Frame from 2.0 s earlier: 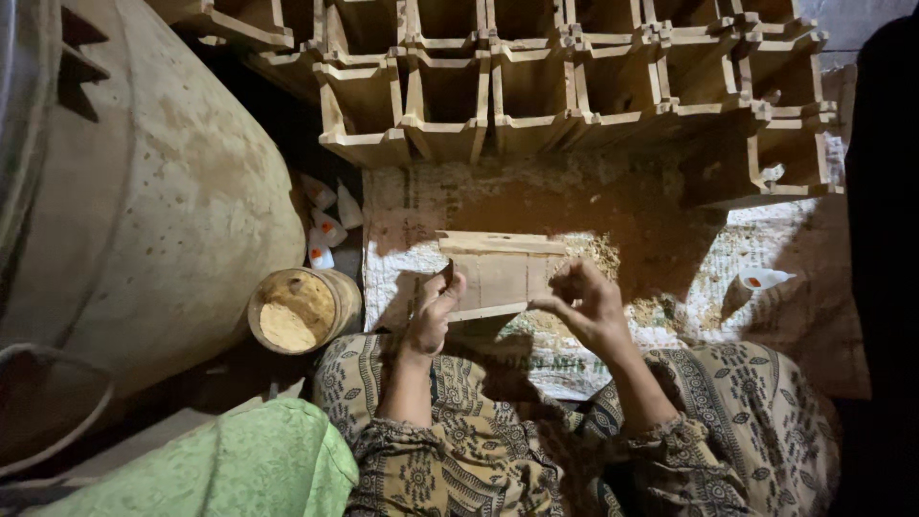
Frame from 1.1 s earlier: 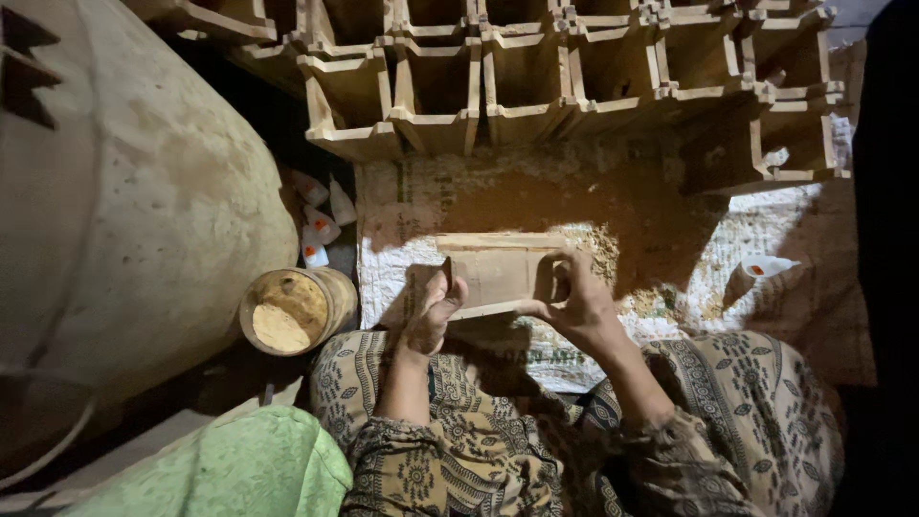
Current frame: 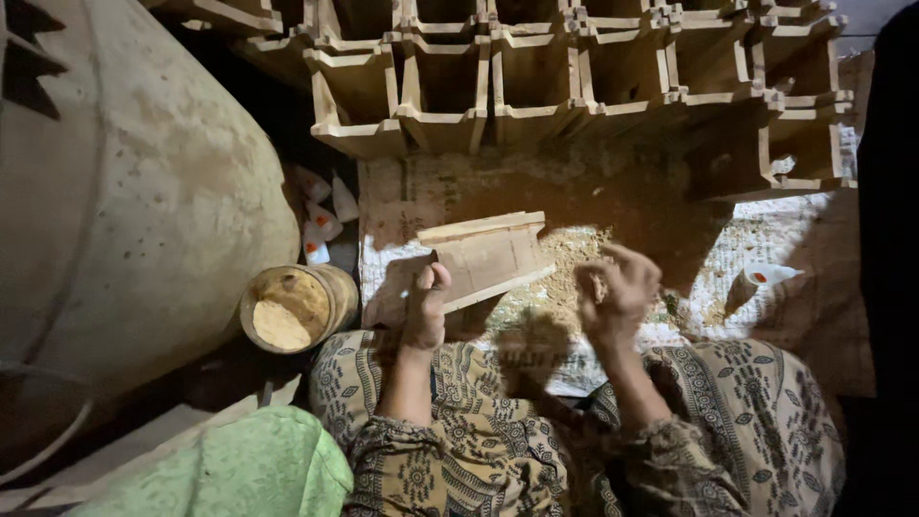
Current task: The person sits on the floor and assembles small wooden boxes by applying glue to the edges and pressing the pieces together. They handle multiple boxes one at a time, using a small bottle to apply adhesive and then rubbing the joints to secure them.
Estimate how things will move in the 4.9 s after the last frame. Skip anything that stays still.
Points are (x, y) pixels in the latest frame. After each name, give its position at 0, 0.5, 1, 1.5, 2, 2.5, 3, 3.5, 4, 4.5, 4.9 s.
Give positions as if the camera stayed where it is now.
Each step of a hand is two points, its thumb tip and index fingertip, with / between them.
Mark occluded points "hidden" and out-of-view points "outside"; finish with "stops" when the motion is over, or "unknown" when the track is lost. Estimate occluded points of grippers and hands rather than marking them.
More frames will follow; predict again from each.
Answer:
left hand: (439, 269)/(451, 280) (442, 263)/(457, 251) (444, 263)/(469, 252) (440, 260)/(450, 244) (442, 252)/(444, 237) (424, 258)/(428, 244) (439, 268)/(455, 264) (447, 261)/(477, 261) (438, 269)/(452, 263) (427, 276)/(441, 259) (436, 270)/(454, 256)
right hand: (582, 266)/(586, 273) (490, 316)/(497, 288) (483, 324)/(485, 298) (477, 332)/(483, 295) (544, 292)/(544, 281) (591, 284)/(592, 287) (486, 290)/(479, 293) (464, 326)/(453, 308) (463, 337)/(460, 315) (472, 326)/(475, 294) (466, 337)/(469, 302)

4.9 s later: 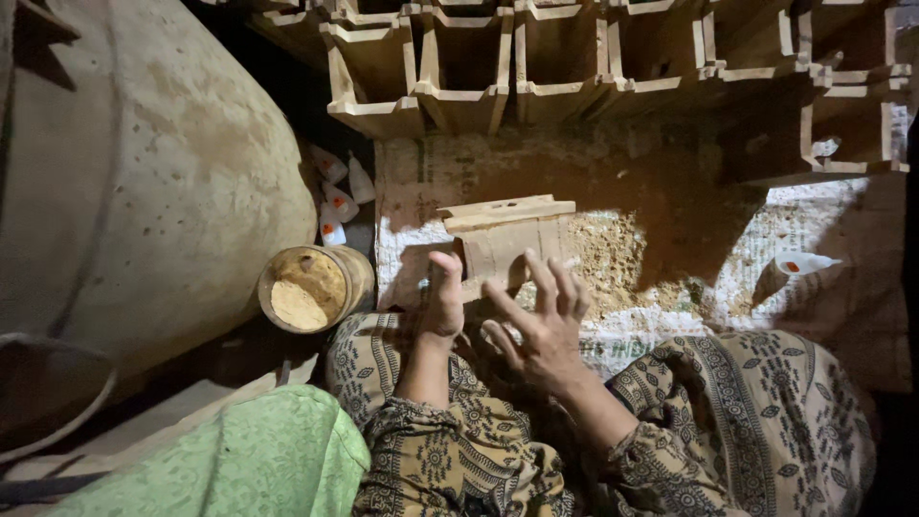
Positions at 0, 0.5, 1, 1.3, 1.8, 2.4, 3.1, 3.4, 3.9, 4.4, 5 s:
small wooden box: (513, 246) (514, 244) (509, 247) (509, 249) (522, 257) (526, 259) (520, 261) (494, 242) (502, 246) (516, 261) (520, 260)
left hand: (454, 251)/(472, 238) (461, 244)/(476, 227) (444, 249)/(444, 237) (441, 253)/(448, 238) (446, 263)/(447, 245) (458, 263)/(468, 259) (457, 259)/(467, 253) (444, 244)/(452, 243) (436, 236)/(444, 245) (445, 262)/(460, 252) (447, 244)/(483, 240)
right hand: (483, 319)/(487, 284) (473, 326)/(469, 298) (509, 310)/(509, 280) (505, 310)/(501, 286) (563, 293)/(596, 237) (565, 266)/(598, 231) (563, 264)/(577, 242) (648, 268)/(653, 251) (595, 280)/(596, 277) (564, 295)/(576, 282) (565, 292)/(584, 260)

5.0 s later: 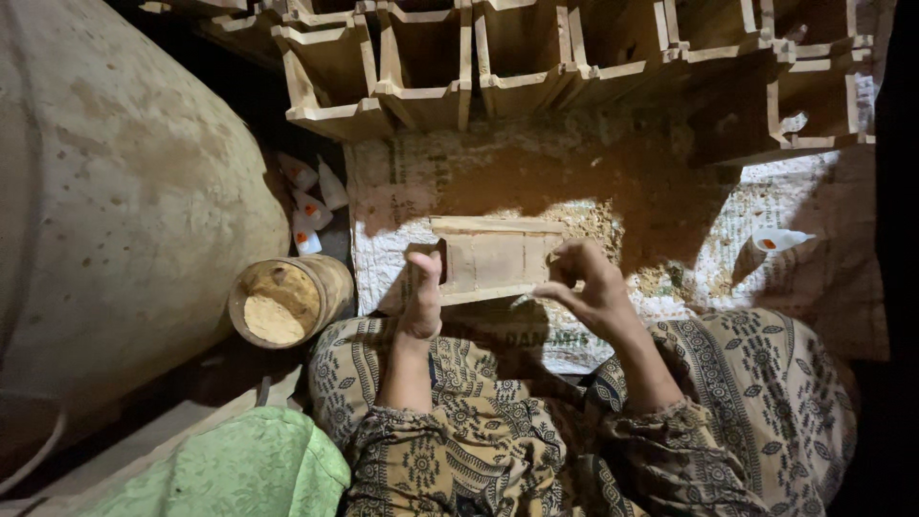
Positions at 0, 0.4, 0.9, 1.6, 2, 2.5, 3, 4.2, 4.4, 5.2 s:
left hand: (420, 249)/(457, 242) (424, 252)/(459, 238) (413, 260)/(440, 249) (426, 258)/(457, 255) (427, 258)/(455, 260) (417, 259)/(427, 243) (427, 253)/(431, 223) (441, 252)/(458, 245) (430, 250)/(445, 219) (437, 253)/(451, 222)
right hand: (543, 289)/(561, 255) (570, 263)/(573, 241) (601, 267)/(602, 263) (532, 274)/(550, 269) (528, 263)/(543, 247) (600, 279)/(595, 276) (548, 264)/(553, 268) (537, 244)/(556, 219) (580, 272)/(588, 255) (478, 292)/(465, 290)

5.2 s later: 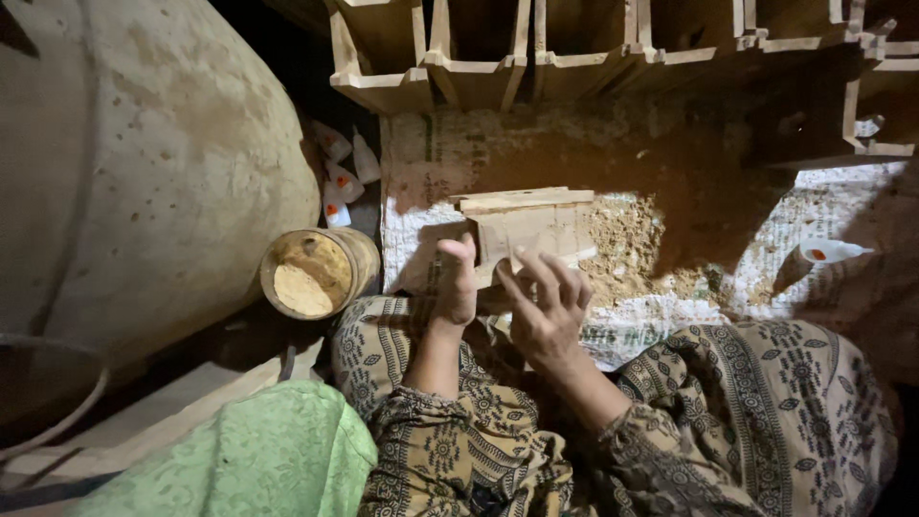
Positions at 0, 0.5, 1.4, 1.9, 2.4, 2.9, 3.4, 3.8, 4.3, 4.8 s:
small wooden box: (527, 234) (529, 236) (514, 226) stops
small white glue bottle: (831, 251) (831, 251) (831, 251) (820, 260) (668, 261) (517, 302) (501, 306) stops
left hand: (477, 236)/(492, 205) (475, 239)/(482, 210) (453, 254)/(448, 224) (454, 251)/(424, 230) (461, 252)/(437, 225) (448, 229)/(462, 205) (467, 222)/(468, 207) (447, 215)/(477, 200) (451, 229)/(469, 216) (450, 224)/(470, 210)
right hand: (514, 279)/(501, 276) (527, 279)/(504, 274) (621, 282)/(640, 255) (789, 252)/(834, 248) (647, 270)/(676, 251) (526, 308)/(526, 291) (517, 309)/(515, 297) (517, 311)/(513, 302) stops

